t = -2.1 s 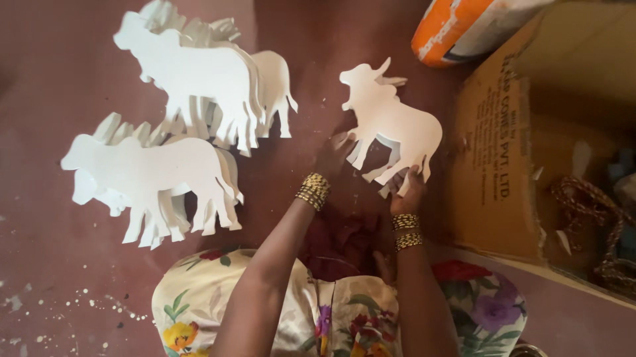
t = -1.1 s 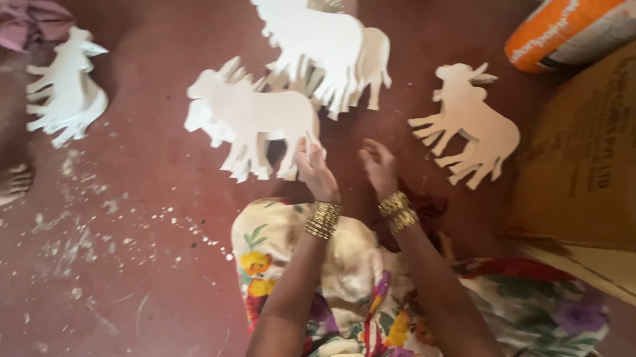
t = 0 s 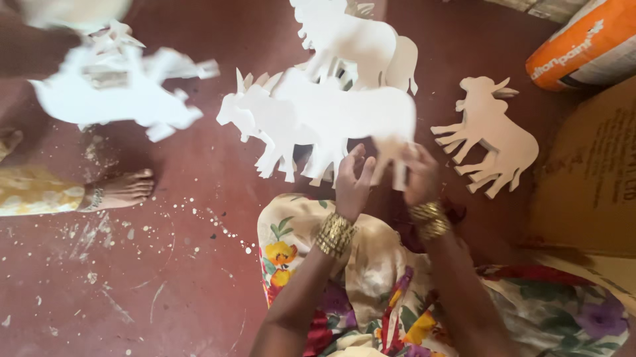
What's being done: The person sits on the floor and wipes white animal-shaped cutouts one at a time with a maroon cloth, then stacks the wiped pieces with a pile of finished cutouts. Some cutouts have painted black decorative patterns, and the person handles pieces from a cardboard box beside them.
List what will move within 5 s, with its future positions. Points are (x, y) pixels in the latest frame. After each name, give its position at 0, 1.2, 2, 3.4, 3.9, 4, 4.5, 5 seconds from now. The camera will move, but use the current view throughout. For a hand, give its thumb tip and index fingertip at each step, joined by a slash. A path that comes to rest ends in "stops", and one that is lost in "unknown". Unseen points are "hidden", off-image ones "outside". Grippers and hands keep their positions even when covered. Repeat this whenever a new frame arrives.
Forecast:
maroon cloth: (422, 226) (424, 229) (442, 202) (463, 245) (463, 245) (463, 245) (437, 229) (423, 225)
white bull cutout: (348, 114) (408, 165) (415, 193) (450, 185) (473, 192) (467, 174) (506, 143) (509, 135)
left hand: (370, 160)/(360, 146) (384, 165)/(373, 153) (404, 189)/(389, 159) (414, 204)/(426, 178) (431, 179)/(417, 143) (420, 166)/(386, 121) (431, 222)/(426, 194) (416, 206)/(403, 196)
right hand: (407, 150)/(399, 147) (424, 220)/(425, 206) (429, 195)/(455, 175) (467, 204)/(487, 171) (484, 203)/(488, 185) (491, 200)/(499, 184) (509, 192)/(508, 180) (504, 164)/(505, 158)

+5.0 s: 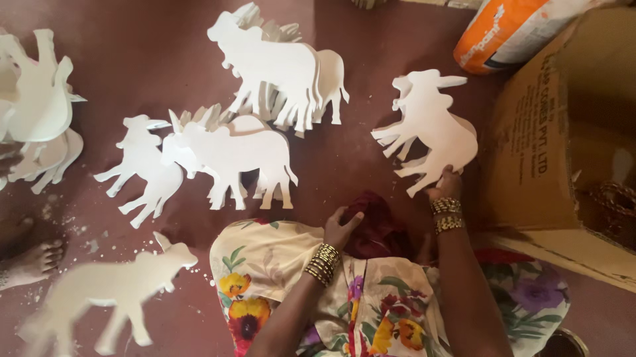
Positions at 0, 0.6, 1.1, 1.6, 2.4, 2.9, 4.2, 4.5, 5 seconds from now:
maroon cloth: (376, 226) (361, 228) (359, 226) (362, 222) (383, 233) (383, 233) (360, 198) (353, 212) (387, 212)
white bull cutout: (237, 152) (237, 152) (237, 152) (248, 152) (348, 153) (359, 207) (339, 208) (362, 186) (355, 198)
left hand: (366, 209)/(356, 201) (354, 200)/(354, 193) (282, 176)/(252, 171) (291, 173)/(289, 167) (355, 229)/(359, 211) (288, 197)/(278, 182) (321, 186)/(315, 173) (324, 179)/(318, 170) (348, 203)/(340, 170)
right hand: (440, 154)/(444, 148) (347, 207)/(354, 188) (346, 211)/(352, 201) (355, 198)/(357, 189) (407, 178)/(406, 160) (420, 188)/(417, 184) (370, 177)/(378, 151) (361, 212)/(355, 189) (398, 211)/(407, 185)

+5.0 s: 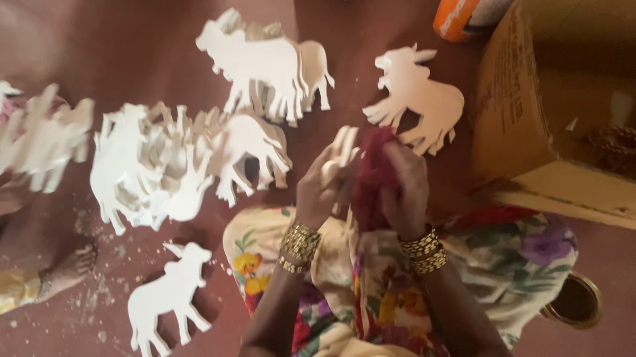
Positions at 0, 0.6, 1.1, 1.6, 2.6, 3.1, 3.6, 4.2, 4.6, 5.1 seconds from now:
maroon cloth: (376, 178) (364, 188) (384, 208) (389, 203) (374, 182) (363, 165) (327, 181) (327, 181) (359, 176) (362, 178)
white bull cutout: (343, 169) (353, 162) (325, 148) (348, 182) (335, 156) (339, 185) (315, 108) (416, 88) (427, 90) (422, 92)
left hand: (341, 179)/(330, 149) (343, 163)/(333, 145) (299, 152)/(287, 126) (308, 160)/(309, 139) (323, 172)/(317, 141) (345, 192)/(344, 161) (312, 147)/(298, 119) (401, 159)/(387, 123) (376, 199)/(360, 174) (376, 195)/(364, 172)
right hand: (386, 177)/(389, 149) (362, 182)/(370, 157) (387, 192)/(383, 169) (387, 184)/(384, 175) (368, 188)/(384, 151) (365, 167)/(369, 144) (354, 211)/(364, 174) (421, 147)/(435, 132) (440, 114)/(442, 105) (436, 117)/(464, 104)

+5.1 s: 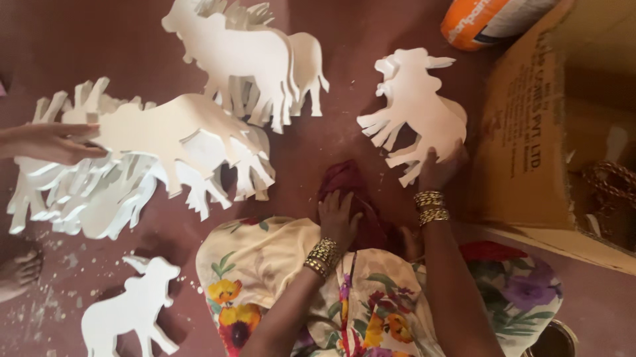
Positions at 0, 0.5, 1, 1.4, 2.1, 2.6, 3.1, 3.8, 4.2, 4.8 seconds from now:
maroon cloth: (350, 198) (343, 205) (347, 203) (366, 220) (366, 220) (366, 220) (385, 211) (355, 177) (394, 207) (370, 225)
white bull cutout: (171, 129) (171, 129) (176, 129) (299, 157) (368, 202) (290, 161) (327, 182) (325, 196) (336, 203) (338, 165)
left hand: (362, 212)/(352, 187) (253, 170)/(247, 166) (233, 136)/(239, 133) (335, 213)/(341, 203) (289, 200)/(294, 176) (265, 178)/(245, 166) (306, 190)/(294, 173) (307, 191)/(297, 175) (298, 218)/(299, 191) (333, 175)/(314, 156)
right hand: (434, 137)/(465, 126) (361, 193)/(368, 174) (366, 195)/(369, 180) (388, 181)/(364, 172) (447, 196)/(439, 175) (324, 216)/(334, 172) (412, 225)/(425, 193) (348, 191)/(362, 173) (393, 209)/(416, 180) (374, 211)/(390, 209)

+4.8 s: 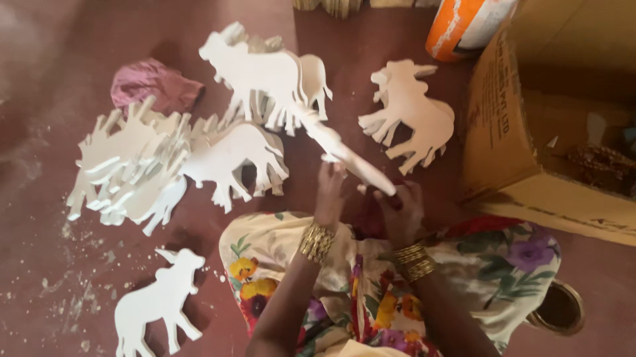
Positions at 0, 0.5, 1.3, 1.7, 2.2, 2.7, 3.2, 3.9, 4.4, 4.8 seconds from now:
maroon cloth: (376, 210) (386, 195) (356, 187) (350, 206) stops
white bull cutout: (343, 152) (334, 148) (331, 133) (310, 129) (371, 113) (417, 108) stops
left hand: (339, 162)/(322, 151) (326, 175)/(340, 165) (330, 165)/(334, 148) (309, 148)/(317, 133) (361, 125)/(370, 115) (398, 156)/(384, 143) (402, 157)/(386, 143) (318, 167)/(317, 166) (263, 166)/(240, 169) (288, 154)/(253, 166)
right hand: (377, 193)/(391, 190) (402, 186)/(411, 169) (347, 196)/(346, 175) (350, 210)/(368, 186) (396, 162)/(402, 149) (427, 137)/(433, 129) (424, 140)/(452, 134) (362, 188)/(371, 162) (357, 201)/(363, 183) (358, 200)/(363, 184)

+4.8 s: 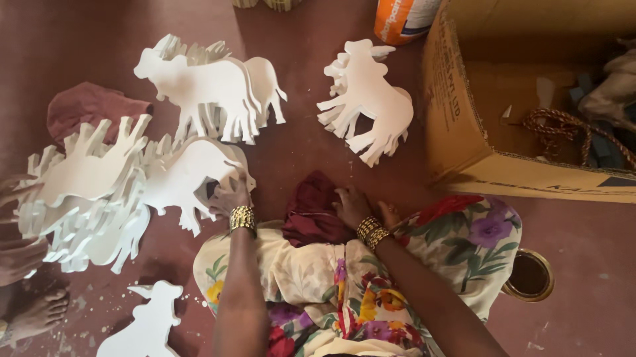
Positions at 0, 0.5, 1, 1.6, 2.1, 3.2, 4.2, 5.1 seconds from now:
maroon cloth: (315, 210) (315, 210) (315, 210) (315, 210) (315, 210) (315, 210) (315, 210) (365, 184)
white bull cutout: (191, 171) (186, 174) (200, 176) (205, 176) (211, 180) stops
white bull cutout: hidden hidden (115, 193) (115, 193) (115, 193) (146, 146) (283, 147) (304, 192)
left hand: (248, 164)/(215, 182) (239, 168)/(211, 175) (242, 181)/(222, 183) (165, 195)/(177, 191) (160, 191)/(163, 189) (172, 170)/(164, 162) (257, 188)/(255, 186) (297, 204)/(294, 193)
right hand: (328, 199)/(331, 182) (327, 197)/(330, 182) (223, 171)/(222, 166) (234, 176)/(236, 168) (313, 194)/(310, 186) (335, 195)/(337, 182) (338, 154)/(336, 146) (325, 188)/(336, 170)

